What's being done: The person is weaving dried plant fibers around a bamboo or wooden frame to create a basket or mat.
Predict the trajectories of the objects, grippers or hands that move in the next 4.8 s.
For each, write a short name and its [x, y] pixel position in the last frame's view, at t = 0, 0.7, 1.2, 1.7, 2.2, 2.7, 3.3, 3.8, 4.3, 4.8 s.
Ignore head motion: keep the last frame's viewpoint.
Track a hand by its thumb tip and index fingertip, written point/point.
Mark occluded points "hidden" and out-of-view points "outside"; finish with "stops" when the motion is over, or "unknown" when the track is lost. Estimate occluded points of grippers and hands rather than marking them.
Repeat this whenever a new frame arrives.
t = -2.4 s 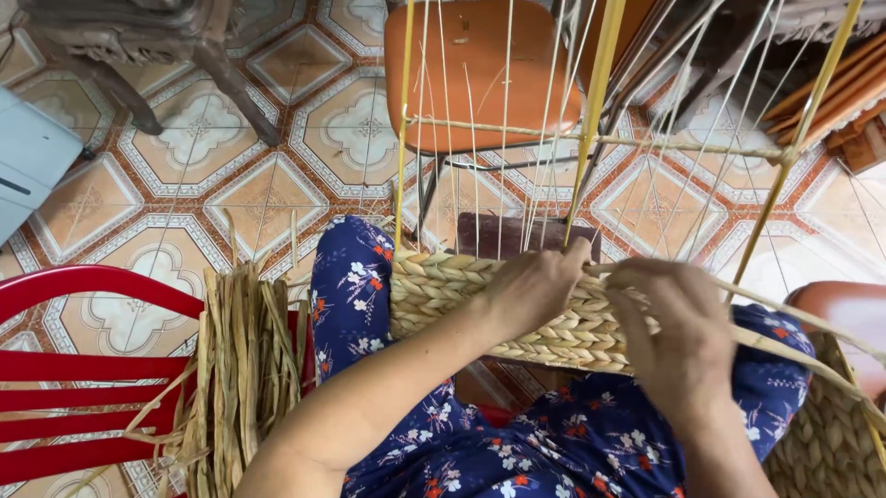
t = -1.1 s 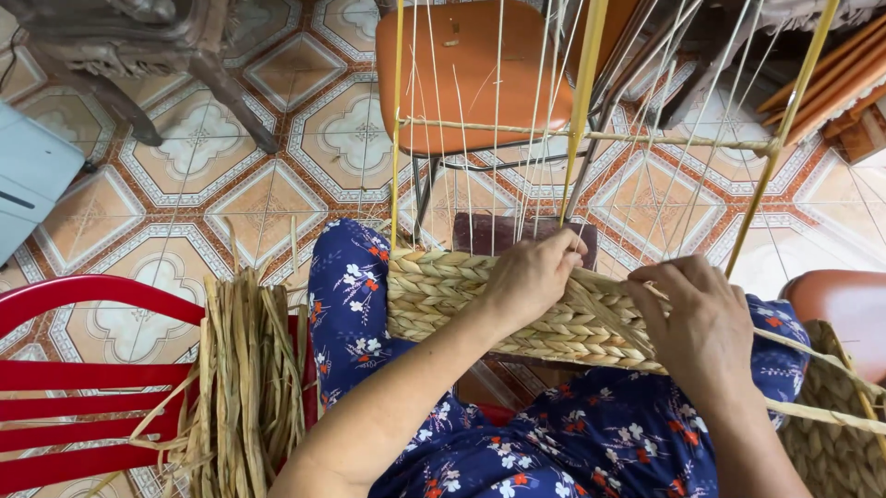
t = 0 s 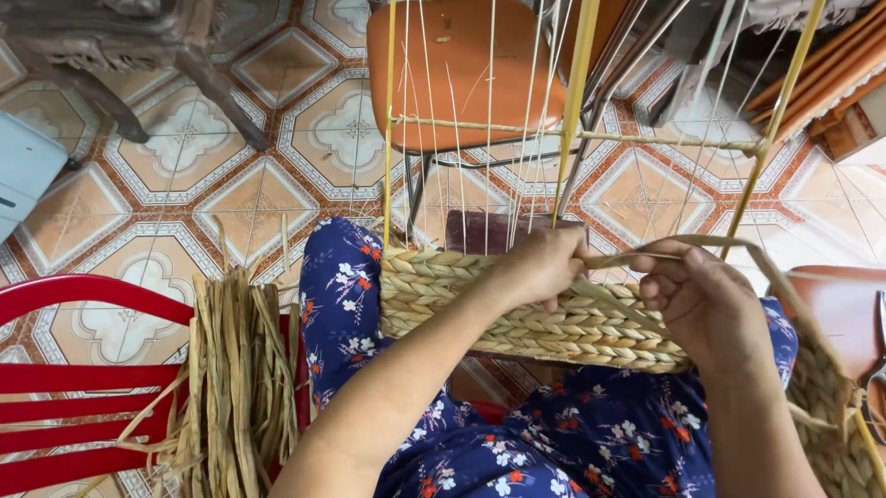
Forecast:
dried fiber strand: [706, 241] [730, 315] [762, 335] [759, 327] [678, 279] [738, 314] [700, 262] [753, 238] [761, 272] [739, 310]
dried fiber strand: [651, 321] [701, 346] [791, 350] [729, 244] [689, 336] [680, 332] [712, 308] [691, 319] [706, 344] [709, 328]
left hand: [578, 262]/[580, 264] [583, 254]/[577, 244] [612, 289]/[612, 285] [588, 265]/[593, 257] [600, 268]/[599, 274] [600, 259]/[604, 251] [623, 271]/[610, 279] [616, 272]/[613, 274] [628, 280]/[642, 269] [621, 262]/[621, 254]
right hand: [697, 255]/[669, 250] [672, 302]/[699, 297] [657, 294]/[653, 282] [622, 256]/[635, 210] [715, 261]/[693, 247] [678, 295]/[694, 288] [661, 285]/[666, 270] [748, 245]/[724, 251] [710, 281]/[713, 259] [686, 312]/[702, 301]

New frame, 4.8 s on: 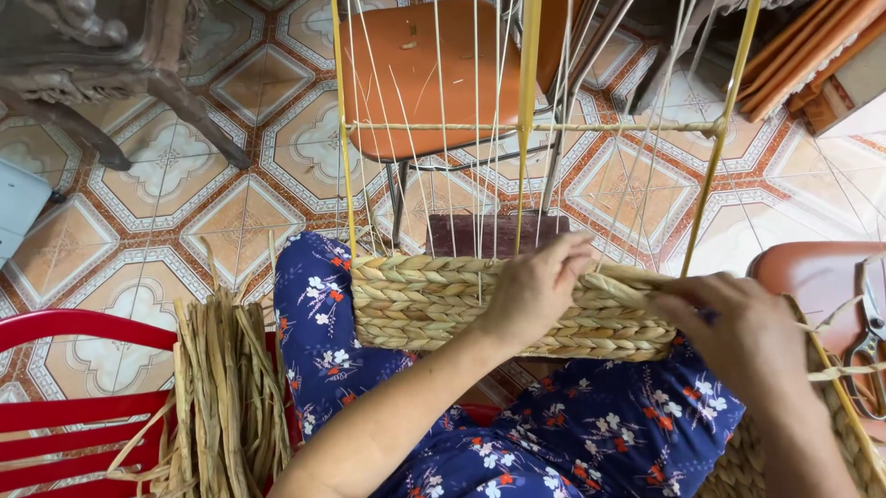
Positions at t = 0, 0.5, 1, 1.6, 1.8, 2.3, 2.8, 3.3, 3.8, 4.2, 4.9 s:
dried fiber strand: [706, 293] [705, 221] [704, 247] [685, 286] [688, 287] [722, 267] [753, 261] [699, 277] [711, 285] [721, 292] [771, 259]
dried fiber strand: [678, 313] [711, 291] [654, 302] [664, 304] [674, 296] [700, 281] [687, 296] [698, 314] [702, 308] [699, 290] [700, 326]
left hand: [588, 253]/[589, 244] [619, 264]/[599, 270] [606, 256]/[607, 255] [617, 251]/[617, 253] [618, 250]/[618, 233] [645, 268]/[631, 278] [622, 263]/[633, 247] [627, 267]/[629, 266] [610, 246]/[605, 245] [620, 262]/[626, 217] [630, 268]/[634, 261]
right hand: [656, 299]/[672, 286] [651, 284]/[648, 264] [687, 243]/[667, 241] [674, 286]/[703, 287] [669, 294]/[686, 277] [721, 270]/[739, 254] [681, 230]/[680, 227] [712, 264]/[716, 245] [713, 288]/[717, 276] [742, 305]/[746, 285] [690, 240]/[686, 233]

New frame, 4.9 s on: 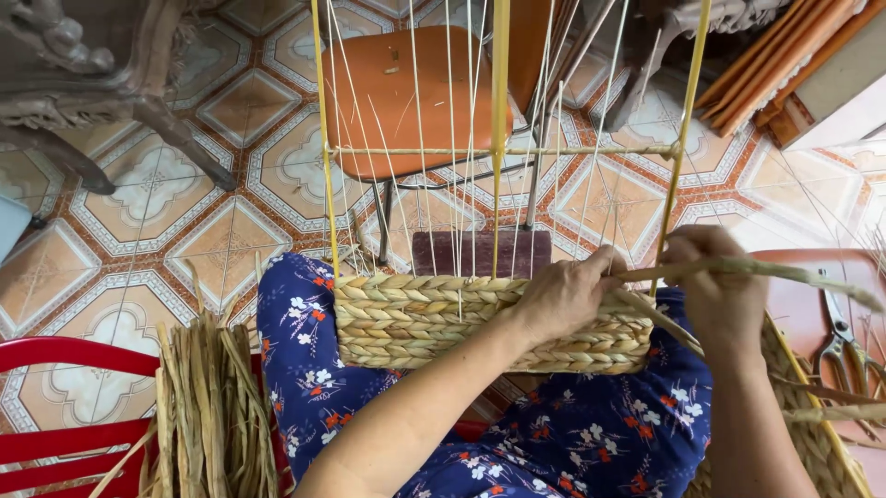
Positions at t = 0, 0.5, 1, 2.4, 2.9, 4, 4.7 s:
dried fiber strand: [741, 266] [680, 277] [697, 286] [654, 223] [739, 278] [679, 281] [684, 270]
dried fiber strand: [678, 332] [702, 336] [704, 337] [686, 300] [705, 311] [758, 340] [771, 292]
left hand: [610, 277]/[614, 270] [623, 275]/[625, 273] [623, 258]/[615, 254] [647, 267]/[635, 271] [639, 248]/[640, 247] [644, 269]/[649, 264] [626, 279]/[668, 271]
right hand: [665, 249]/[661, 242] [685, 268]/[687, 245] [695, 289]/[707, 271] [668, 211]/[660, 199] [820, 253]/[789, 250] [657, 274]/[657, 262] [678, 286]/[672, 273]

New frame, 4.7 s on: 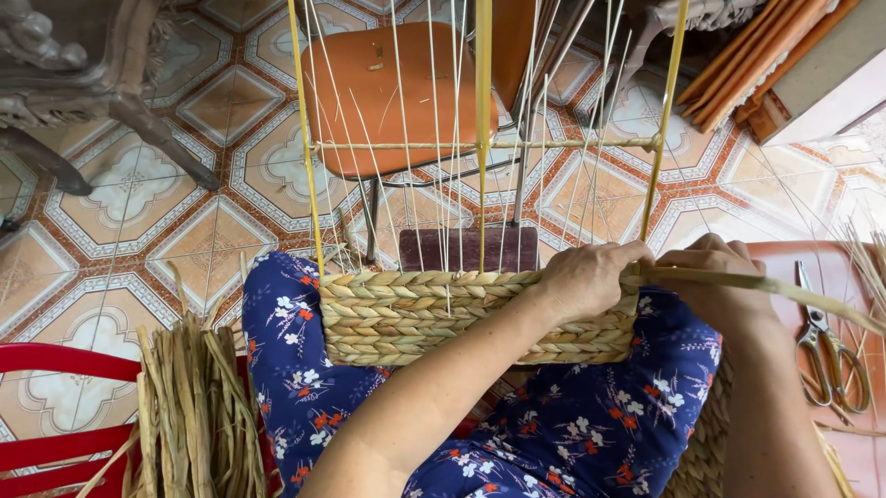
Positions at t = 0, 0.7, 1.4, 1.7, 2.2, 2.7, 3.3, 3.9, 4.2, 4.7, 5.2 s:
partly woven basket on yellow frame: [480, 295] [476, 292] [475, 293] [474, 293] [477, 292] [474, 293] [478, 292] [474, 293] [482, 291] [490, 286] [503, 288]
dried fiber strand: [664, 263] [611, 188] [568, 230] [548, 341] [554, 324] [525, 370] [565, 207] [560, 238] [559, 281] [521, 337] [539, 335]
dried fiber strand: [748, 282] [728, 271] [618, 265] [660, 226] [586, 249] [467, 247] [462, 239] [456, 261] [457, 242] [453, 263] [453, 263]
left hand: [609, 273]/[649, 264] [626, 242]/[615, 238] [593, 283]/[606, 279] [614, 252]/[608, 244] [556, 255]/[586, 222] [599, 311]/[593, 252] [602, 263]/[582, 263] [583, 266]/[580, 248] [536, 292]/[535, 267] [442, 402]/[448, 391] [226, 321]/[219, 327]
right hand: [659, 279]/[653, 266] [634, 276]/[638, 246] [616, 259]/[619, 245] [637, 261]/[632, 244] [623, 259]/[614, 246] [629, 252]/[626, 240] [605, 254]/[606, 242] [598, 261]/[591, 248] [604, 259]/[603, 253] [605, 255]/[613, 254] unknown

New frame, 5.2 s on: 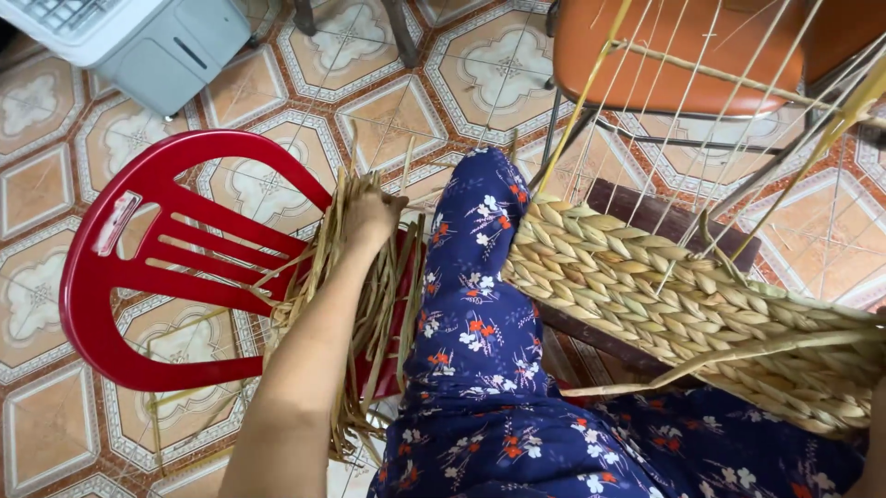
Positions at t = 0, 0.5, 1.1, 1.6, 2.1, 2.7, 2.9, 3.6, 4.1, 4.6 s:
dried fiber strand: [715, 355] [708, 356] [701, 360] [696, 382] [699, 391] [659, 359] [665, 282] outside [813, 251] [700, 236]
long dried fiber strand: [353, 263] [355, 223] [552, 229] [596, 279] [587, 276] [564, 279] [618, 302] [583, 322] [590, 328] [582, 341]
left hand: [403, 195]/[394, 197] [362, 120]/[360, 125] [793, 260]/[816, 259] outside [866, 312]/[844, 303] [795, 302]/[781, 303] [826, 263]/[790, 282] [860, 301]/[870, 287] [840, 284]/[863, 275] [786, 348]/[851, 287]

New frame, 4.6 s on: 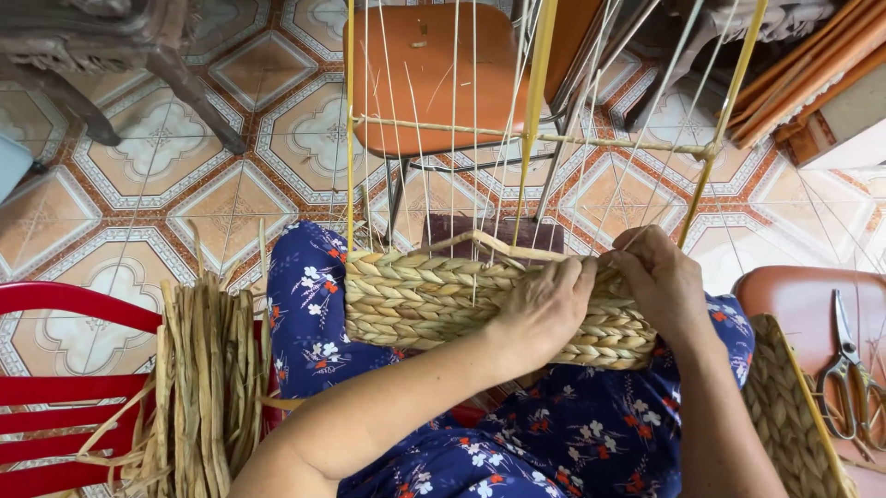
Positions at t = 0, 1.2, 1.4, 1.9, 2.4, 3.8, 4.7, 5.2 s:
dried fiber strand: [498, 246] [485, 251] [515, 210] [557, 271] [478, 287] [565, 239] [490, 251] hidden
long dried fiber strand: [443, 367] [499, 36] [423, 101] [384, 316] [389, 325] [477, 320] [389, 274] [332, 243]
left hand: [580, 312]/[593, 253] [610, 226]/[607, 227] [586, 225]/[619, 233] [549, 271]/[532, 266] [560, 278]/[561, 258] [589, 285]/[589, 284] [541, 285]/[556, 257] [572, 266]/[547, 249]
right hand: [621, 254]/[626, 249] [620, 254]/[617, 254] [609, 259]/[600, 246] [603, 253]/[603, 247] [670, 228]/[654, 223] [589, 256]/[586, 250] [611, 249]/[606, 237] [571, 260]/[572, 247]

